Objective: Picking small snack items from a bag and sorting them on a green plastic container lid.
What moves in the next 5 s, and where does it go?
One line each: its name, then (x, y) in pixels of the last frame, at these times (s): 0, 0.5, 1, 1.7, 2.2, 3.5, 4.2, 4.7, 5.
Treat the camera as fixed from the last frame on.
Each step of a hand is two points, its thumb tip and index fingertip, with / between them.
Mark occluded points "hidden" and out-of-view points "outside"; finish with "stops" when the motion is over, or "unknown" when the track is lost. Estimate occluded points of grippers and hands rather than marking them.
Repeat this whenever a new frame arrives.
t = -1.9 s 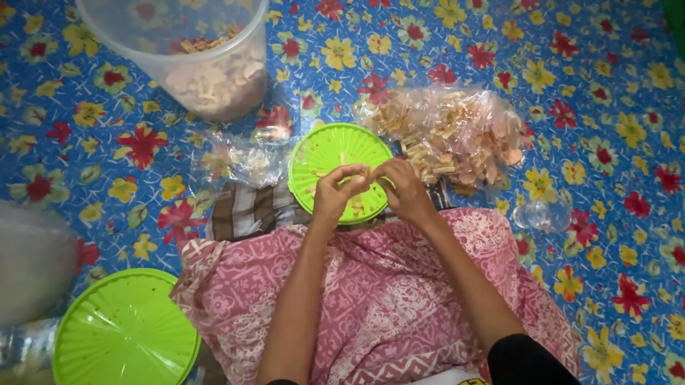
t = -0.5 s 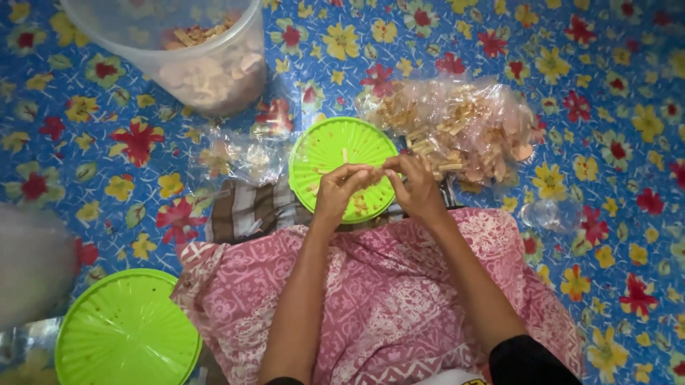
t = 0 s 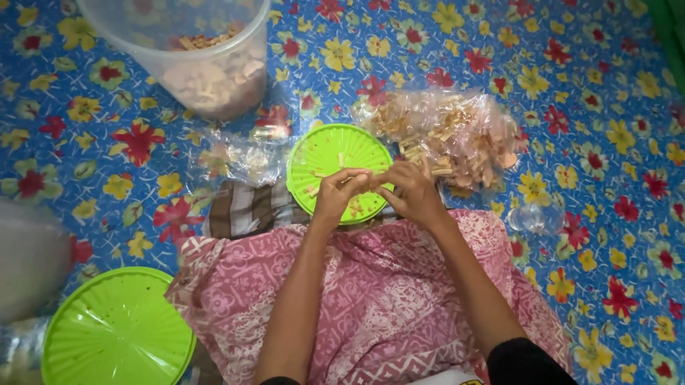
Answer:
small clear plastic bag: (366, 176) (365, 174) (360, 178) (349, 179) (322, 162) (240, 146) hidden hidden hidden
small clear plastic bag: hidden hidden hidden hidden hidden hidden (261, 152) (246, 101) (329, 146)
left hand: (366, 176)/(367, 168) (367, 179)/(367, 173) (376, 188)/(373, 175) (370, 186)/(367, 189) (345, 167)/(347, 164) (251, 156)/(249, 150) (287, 162)/(287, 154) (242, 114)/(240, 113) (311, 145)/(310, 141)

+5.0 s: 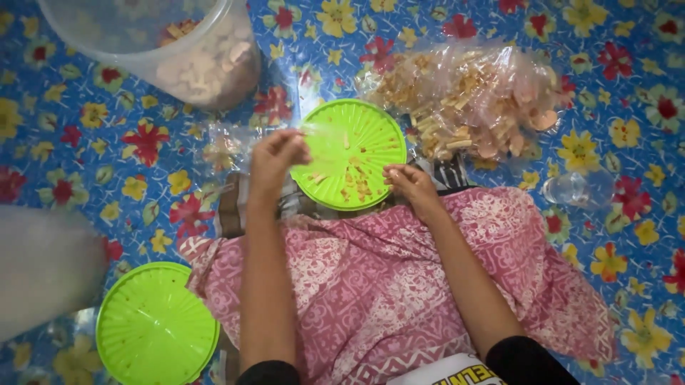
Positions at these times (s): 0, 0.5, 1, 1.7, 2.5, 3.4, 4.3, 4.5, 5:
small clear plastic bag: (319, 139) (364, 197) (374, 191) (376, 194) (380, 184) (320, 160) (307, 137) (311, 136) (313, 151)
handful of snack sticks and crumbs: (356, 182) (356, 182) (356, 182) (356, 182) (356, 182) (356, 182) (356, 182) (348, 183) (347, 199)
left hand: (298, 141)/(299, 136) (361, 191)/(360, 181) (381, 195)/(373, 190) (369, 189)/(364, 192) (376, 198)/(373, 176) (318, 167)/(305, 157) (311, 147)/(299, 139) (313, 145)/(301, 138) (309, 158)/(300, 150)
right hand: (390, 172)/(387, 165) (372, 207)/(371, 200) (376, 197)/(378, 193) (384, 191)/(382, 191) (386, 196)/(381, 187) (391, 178)/(381, 166) (364, 147)/(360, 136) (359, 165)/(359, 167) (372, 210)/(370, 193)

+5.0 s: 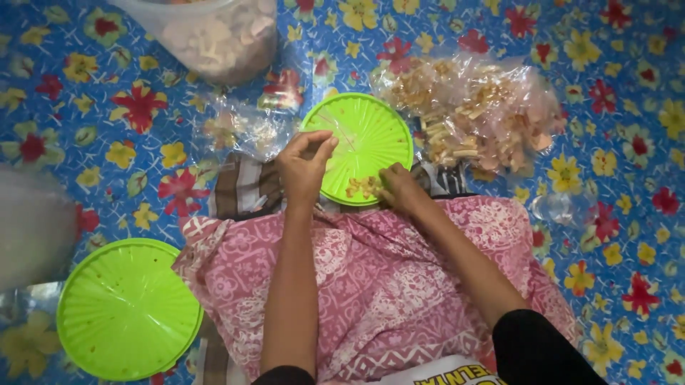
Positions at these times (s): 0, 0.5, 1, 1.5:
small clear plastic bag: (342, 133) (337, 136) (349, 136) (359, 144)
handful of snack sticks and crumbs: (365, 187) (358, 190) (357, 192) (367, 170)
left hand: (337, 140)/(330, 130) (338, 145)/(329, 136) (349, 146)/(342, 137) (357, 151)/(355, 146)
right hand: (379, 203)/(379, 187) (362, 188)/(357, 174) (356, 199)/(351, 192) (363, 160)/(361, 182)

